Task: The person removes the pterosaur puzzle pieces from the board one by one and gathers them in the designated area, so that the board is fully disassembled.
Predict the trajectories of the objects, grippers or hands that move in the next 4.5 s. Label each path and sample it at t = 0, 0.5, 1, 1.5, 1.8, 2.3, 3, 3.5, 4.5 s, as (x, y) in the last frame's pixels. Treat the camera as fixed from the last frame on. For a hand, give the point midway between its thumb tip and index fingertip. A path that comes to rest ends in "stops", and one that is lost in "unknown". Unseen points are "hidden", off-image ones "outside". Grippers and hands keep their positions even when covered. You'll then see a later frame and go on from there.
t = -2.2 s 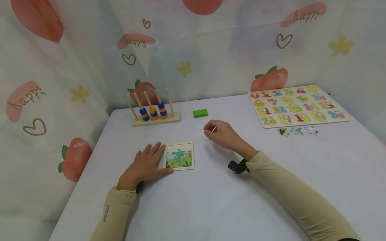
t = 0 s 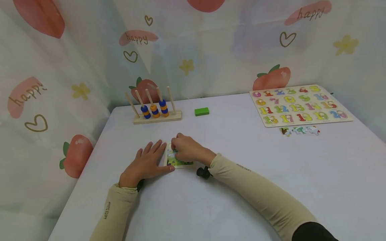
pale blue and white jigsaw piece: (171, 155) (171, 155) (172, 154) (173, 153) (180, 151) (200, 145) (220, 141) (240, 136) (280, 134)
right hand: (183, 153) (182, 151) (181, 149) (183, 148) (190, 146) (209, 141) (228, 136) (249, 133) (289, 129)

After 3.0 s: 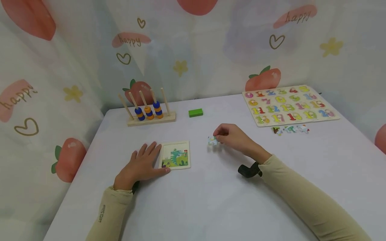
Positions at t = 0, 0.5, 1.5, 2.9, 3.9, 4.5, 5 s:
pale blue and white jigsaw piece: (213, 141) (234, 136) (272, 133) (283, 138) hidden (283, 139) (283, 139)
right hand: (222, 136) (242, 132) (280, 128) (292, 130) (247, 126) (221, 129) (199, 138)

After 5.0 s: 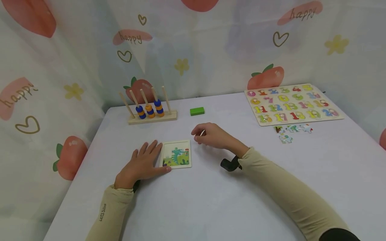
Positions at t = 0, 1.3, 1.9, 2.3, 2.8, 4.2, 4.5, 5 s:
teal pterosaur body jigsaw piece: (176, 155) (176, 155) (175, 153) (176, 150) (193, 145) (258, 133) (272, 133) (291, 134)
right hand: (201, 137) (185, 150) (184, 147) (184, 144) (202, 138) (264, 126) (278, 125) (299, 126)

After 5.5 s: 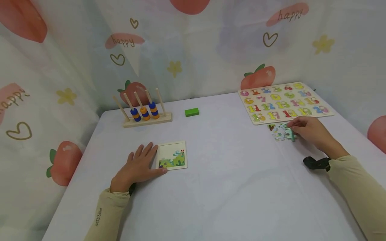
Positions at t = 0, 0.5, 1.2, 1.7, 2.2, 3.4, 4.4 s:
right hand: (296, 127) (298, 128) (288, 123) (270, 124) (247, 128) (192, 145) (187, 153)

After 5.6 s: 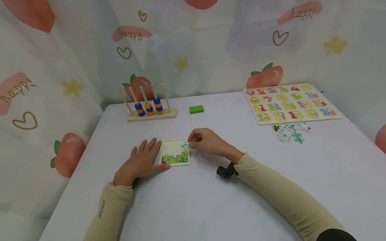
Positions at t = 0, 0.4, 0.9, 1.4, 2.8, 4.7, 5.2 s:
blue-green jigsaw piece with red mark: (186, 146) (202, 143) (222, 139) (244, 135) (310, 129) (312, 139) (312, 139)
right hand: (196, 144) (212, 141) (230, 136) (251, 131) (314, 120) (325, 131) (281, 120)

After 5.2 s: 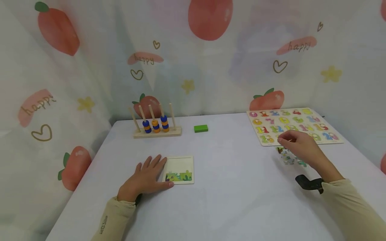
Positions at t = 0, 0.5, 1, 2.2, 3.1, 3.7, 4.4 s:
green foliage corner jigsaw piece: (170, 177) (170, 177) (170, 177) (170, 177) (170, 177) (170, 175) (177, 173)
right hand: (283, 140) (249, 140) (225, 145) (182, 168) (178, 174) (178, 171) (184, 165)

